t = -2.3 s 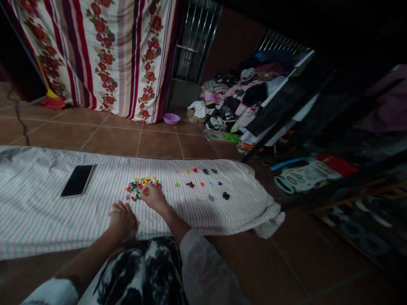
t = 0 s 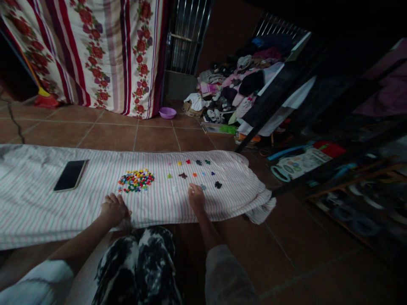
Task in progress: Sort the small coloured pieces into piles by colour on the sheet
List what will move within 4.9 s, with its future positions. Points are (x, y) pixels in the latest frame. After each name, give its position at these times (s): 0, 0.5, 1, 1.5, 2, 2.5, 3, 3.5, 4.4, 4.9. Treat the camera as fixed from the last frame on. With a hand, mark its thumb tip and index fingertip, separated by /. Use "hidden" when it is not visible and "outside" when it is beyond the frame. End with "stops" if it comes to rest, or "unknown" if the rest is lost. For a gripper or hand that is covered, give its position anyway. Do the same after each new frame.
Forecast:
small beige bead: hidden hidden hidden hidden hidden hidden hidden (139, 175) (171, 184) (190, 184)
right hand: (192, 189)/(189, 185) (190, 191)/(187, 188) (190, 191)/(187, 187) (189, 190)/(188, 186) (170, 192)/(167, 187) (143, 188)/(135, 184) (141, 179)/(140, 181) (139, 177)/(139, 179) (172, 185)/(170, 184) (192, 186)/(191, 184)

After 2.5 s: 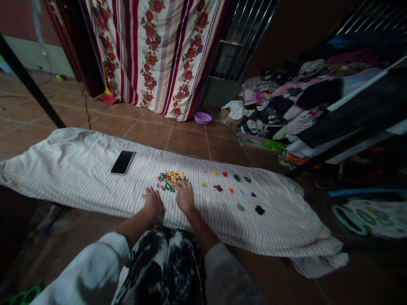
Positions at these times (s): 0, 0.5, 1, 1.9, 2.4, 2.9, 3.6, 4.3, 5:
small beige bead: hidden hidden (175, 177) (207, 195) (227, 201) (224, 204) (223, 205) hidden hidden
right hand: (178, 191)/(171, 185) (177, 181)/(175, 183) (175, 179)/(175, 181) (209, 197)/(206, 194) (229, 204)/(227, 200) (225, 205)/(221, 202) (223, 206)/(220, 201) (224, 206)/(221, 202) (215, 197)/(211, 190)

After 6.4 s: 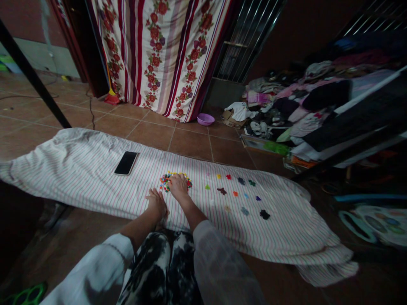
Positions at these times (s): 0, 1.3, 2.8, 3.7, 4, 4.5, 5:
small beige bead: hidden (176, 189) (227, 207) (224, 209) hidden hidden hidden
right hand: (169, 182)/(168, 182) (177, 191)/(174, 188) (231, 210)/(225, 204) (226, 209)/(225, 204) (226, 210)/(227, 202) (224, 211)/(224, 204) (227, 213)/(224, 205)

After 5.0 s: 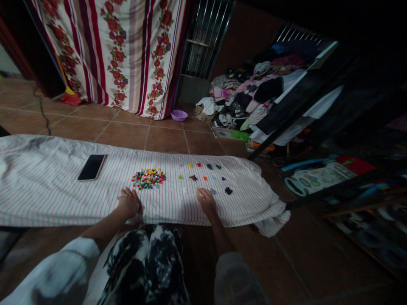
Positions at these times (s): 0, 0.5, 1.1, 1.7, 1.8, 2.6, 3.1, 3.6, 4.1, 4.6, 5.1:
small beige bead: hidden hidden hidden hidden hidden hidden (137, 173) (146, 175) (184, 178) (200, 189) (198, 191)
right hand: (198, 195)/(196, 190) (198, 194)/(198, 189) (198, 191)/(199, 186) (146, 176)/(142, 174) (141, 175)/(137, 173) (140, 174)/(138, 175) (139, 174)/(136, 174) (148, 176)/(144, 175) (186, 181)/(183, 178) (203, 192)/(198, 188) (201, 195)/(196, 187)

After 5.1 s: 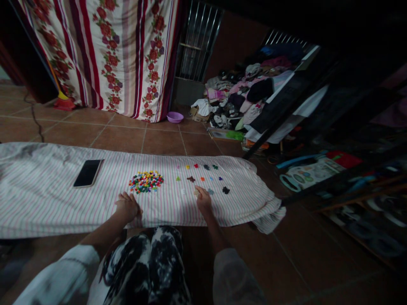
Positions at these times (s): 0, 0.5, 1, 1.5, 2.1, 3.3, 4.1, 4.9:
small beige bead: hidden hidden hidden hidden hidden (141, 181) (145, 195) (169, 193)
right hand: (200, 195)/(194, 188) (197, 197)/(194, 188) (197, 196)/(194, 190) (199, 193)/(197, 189) (149, 189)/(143, 189) (141, 182)/(138, 181) (147, 197)/(143, 194) (170, 196)/(168, 193)

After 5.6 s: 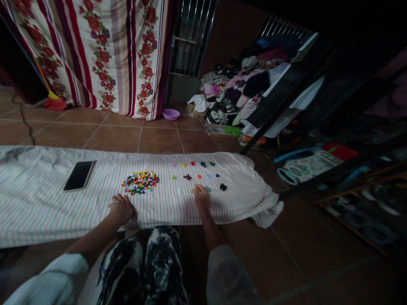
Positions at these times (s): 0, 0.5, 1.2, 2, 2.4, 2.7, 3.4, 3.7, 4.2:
right hand: (198, 189)/(194, 186) (196, 191)/(193, 187) (193, 192)/(192, 187) (188, 187)/(185, 184) (153, 192)/(147, 190) (145, 190)/(141, 189) (145, 188)/(141, 187) (145, 188)/(141, 186) (142, 187)/(139, 188)

